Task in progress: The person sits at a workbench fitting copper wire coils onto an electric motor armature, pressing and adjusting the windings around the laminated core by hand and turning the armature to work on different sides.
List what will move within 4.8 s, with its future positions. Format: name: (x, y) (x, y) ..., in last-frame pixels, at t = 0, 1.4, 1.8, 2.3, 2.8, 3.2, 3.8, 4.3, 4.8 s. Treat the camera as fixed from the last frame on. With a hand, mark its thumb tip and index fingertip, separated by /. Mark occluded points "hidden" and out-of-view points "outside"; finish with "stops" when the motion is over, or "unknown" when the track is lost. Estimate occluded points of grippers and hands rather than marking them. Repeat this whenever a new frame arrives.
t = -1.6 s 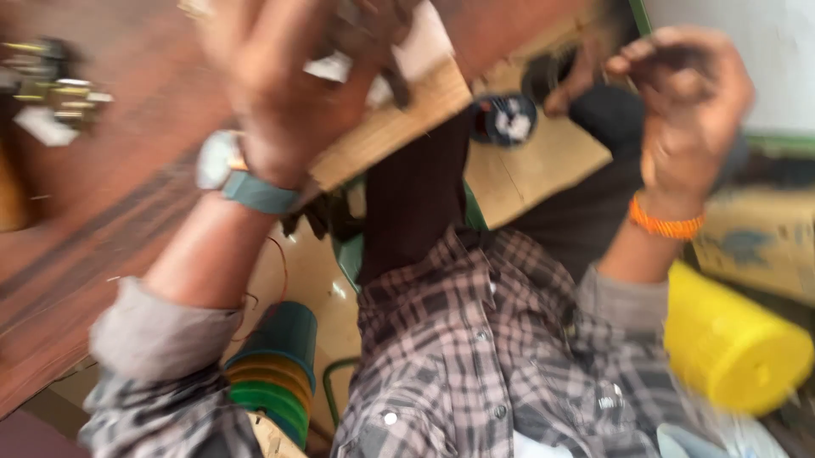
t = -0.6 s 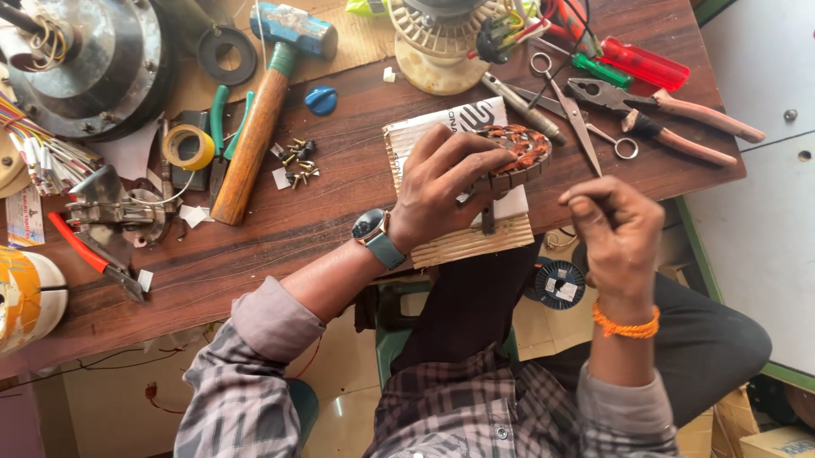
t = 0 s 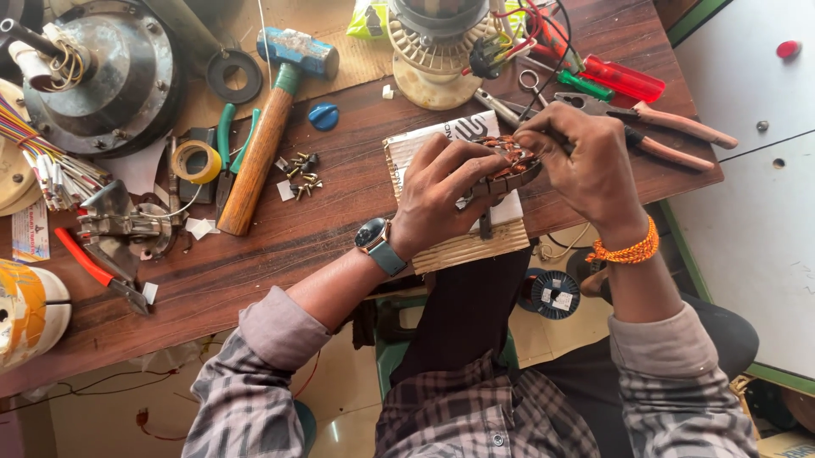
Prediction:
copper-wound motor armature: (499, 168) (509, 173) (517, 171) (505, 173) (513, 176) (505, 178) (491, 180) (519, 175) (524, 176)
white printed corrugated cardboard piece: (456, 192) (481, 202) stops
left hand: (499, 194)/(504, 161) (488, 189)/(470, 119) (514, 205)/(527, 163) (491, 196)/(512, 154) (515, 203)/(522, 164) (522, 211)/(509, 151) (502, 178)/(486, 102) (491, 182)/(485, 110) (512, 198)/(535, 166)
right hand: (518, 133)/(521, 128) (500, 216)/(516, 222) (530, 193)/(537, 196) (538, 188)/(552, 190) (559, 203)/(573, 207) (534, 149)/(546, 147) (511, 173)/(528, 167) (486, 221)/(493, 229) (525, 207)/(528, 208)

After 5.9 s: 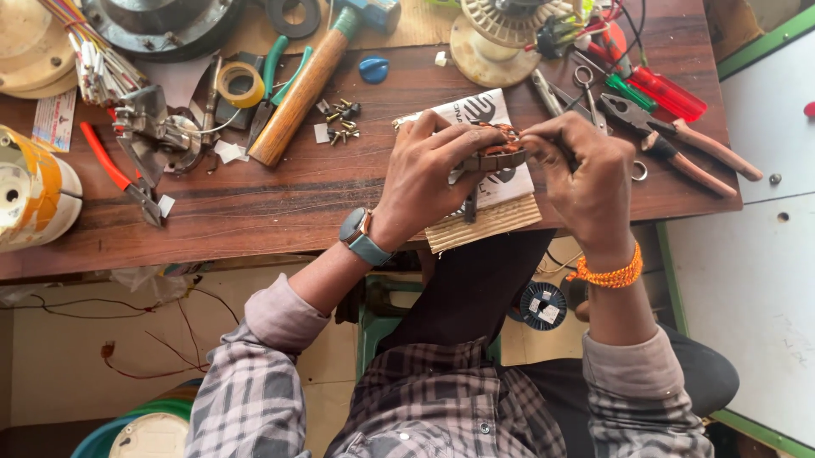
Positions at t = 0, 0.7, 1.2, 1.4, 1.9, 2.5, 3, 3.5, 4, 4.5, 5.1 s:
copper-wound motor armature: (486, 151) (488, 150) (490, 147) (497, 153) (501, 155) (496, 146) (500, 146) (506, 147) (502, 147) (496, 145) (503, 146)
left hand: (485, 174)/(499, 133) (502, 156)/(483, 51) (496, 173)/(501, 116) (507, 177)/(513, 138) (513, 179)/(514, 121) (506, 153)/(490, 74) (504, 148)/(507, 116) (524, 188)/(525, 116) (507, 174)/(508, 129) (506, 150)/(502, 131) (511, 148)/(519, 131)
right hand: (523, 136)/(531, 132) (515, 123)/(528, 120) (481, 190)/(488, 196) (526, 184)/(532, 190) (534, 136)/(547, 136) (516, 142)/(534, 140) (515, 176)/(512, 185) (510, 187)/(505, 199) (518, 197)/(517, 198) (492, 197)/(492, 198) (476, 205)/(479, 205)

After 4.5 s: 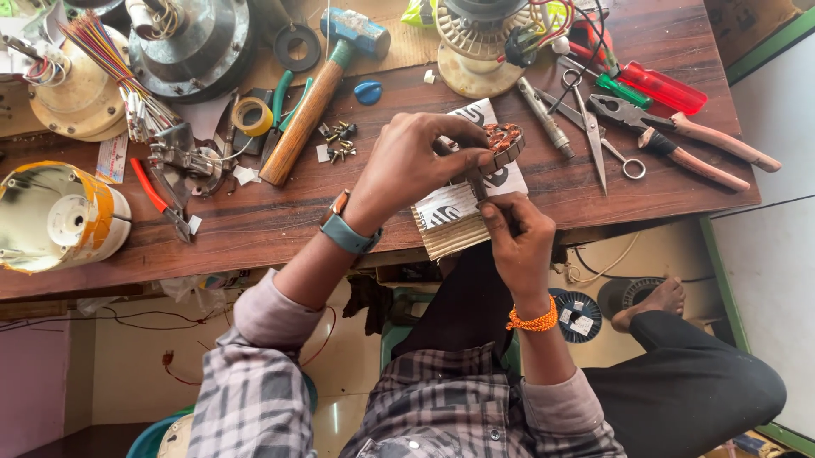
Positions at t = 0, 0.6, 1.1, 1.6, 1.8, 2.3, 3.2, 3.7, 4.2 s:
left hand: (487, 158)/(485, 139) (490, 155)/(498, 138) (472, 162)/(485, 139) (477, 161)/(489, 142) (480, 162)/(490, 141) (477, 162)/(490, 141) (473, 153)/(481, 139) (480, 148)/(471, 144) (493, 189)/(486, 128)
right hand: (483, 204)/(486, 205) (469, 213)/(473, 212) (470, 215)/(473, 212) (472, 220)/(476, 217) (472, 221)/(476, 218) (473, 222)/(477, 218) (475, 219)/(479, 219) (481, 214)/(482, 215) (481, 204)/(483, 202)

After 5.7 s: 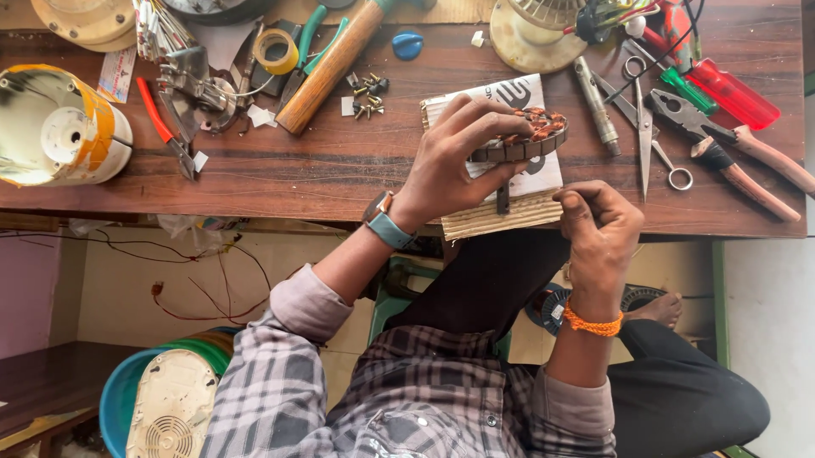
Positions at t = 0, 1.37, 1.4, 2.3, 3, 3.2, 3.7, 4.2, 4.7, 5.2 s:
copper-wound motor armature: (514, 137) (520, 142) (520, 143) (517, 136) (522, 136) (523, 133) (517, 139) (521, 134) (513, 136) (533, 137)
left hand: (516, 167)/(524, 129) (523, 111)/(507, 49) (527, 112)/(510, 42) (514, 143)/(507, 65) (527, 161)/(537, 122) (528, 163)/(536, 120) (521, 123)/(508, 47) (516, 143)/(505, 54) (503, 150)/(502, 62) (542, 158)/(561, 121)
right hand: (565, 188)/(560, 194) (544, 100)/(560, 98) (546, 99)/(559, 99) (526, 172)/(533, 178) (596, 126)/(607, 137) (575, 94)/(595, 105) (522, 95)/(543, 92) (530, 159)/(543, 165) (521, 175)/(527, 186) (583, 178)/(590, 175)

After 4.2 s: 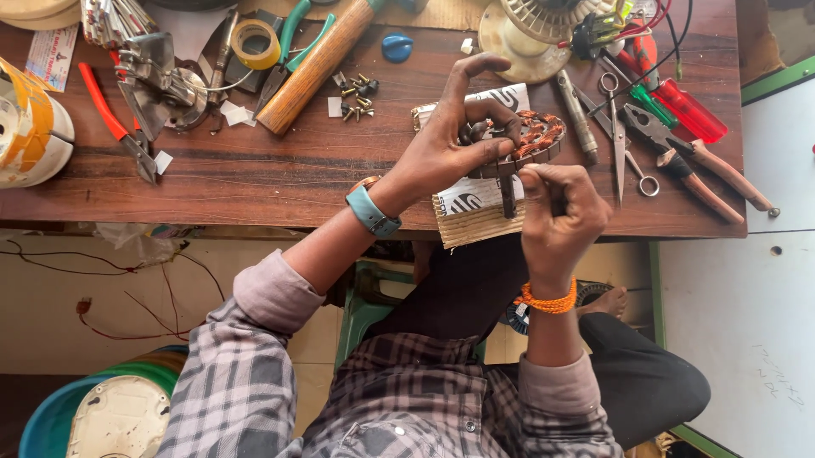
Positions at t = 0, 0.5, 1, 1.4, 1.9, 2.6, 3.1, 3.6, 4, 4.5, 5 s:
left hand: (511, 151)/(501, 64) (500, 157)/(500, 71) (531, 166)/(554, 131) (505, 170)/(525, 138) (516, 120)/(493, 39) (492, 144)/(491, 71) (524, 180)/(537, 134) (525, 171)/(536, 131) (523, 169)/(526, 132) (526, 172)/(520, 139) (530, 164)/(505, 98)
right hand: (524, 167)/(535, 172) (509, 181)/(515, 193) (566, 185)/(572, 183) (559, 138)/(571, 133) (521, 115)/(537, 109) (495, 184)/(498, 189) (528, 206)/(520, 204) (563, 147)/(571, 138) (552, 143)/(564, 133) (554, 143)/(566, 135) (534, 112)/(539, 104)

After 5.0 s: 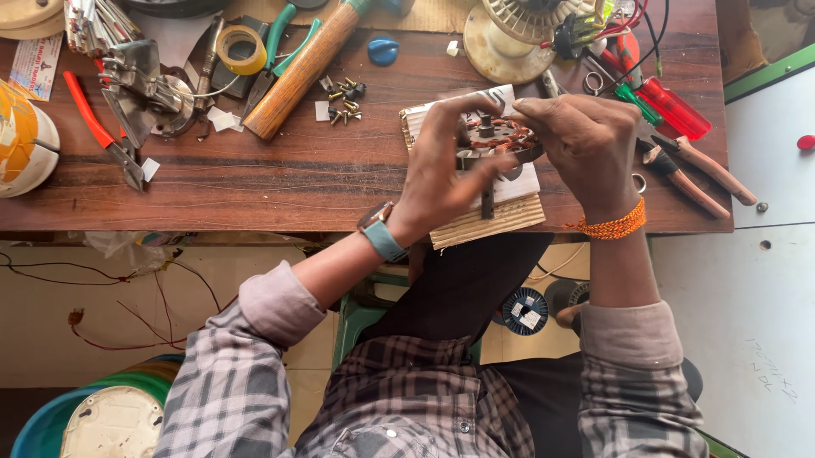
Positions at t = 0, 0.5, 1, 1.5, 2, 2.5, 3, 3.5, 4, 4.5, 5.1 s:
copper-wound motor armature: (493, 140) (499, 145) (493, 143) (495, 143) (510, 147) (503, 151) (501, 151) (497, 145) (504, 144) (507, 145) (496, 148)
left hand: (516, 163)/(489, 99) (503, 150)/(492, 53) (486, 152)/(471, 68) (499, 161)/(499, 82) (522, 170)/(528, 133) (525, 178)/(514, 116) (515, 143)/(499, 51) (490, 157)/(473, 63) (494, 159)/(496, 100) (514, 182)/(519, 118) (491, 173)/(510, 137)
right hand: (519, 112)/(523, 104) (509, 148)/(528, 145) (481, 189)/(491, 190) (515, 182)/(524, 194) (554, 164)/(568, 164) (536, 127)/(548, 123) (525, 132)/(546, 123) (492, 182)/(501, 181) (504, 189)/(510, 190) (513, 194)/(514, 194) (547, 153)/(562, 149)

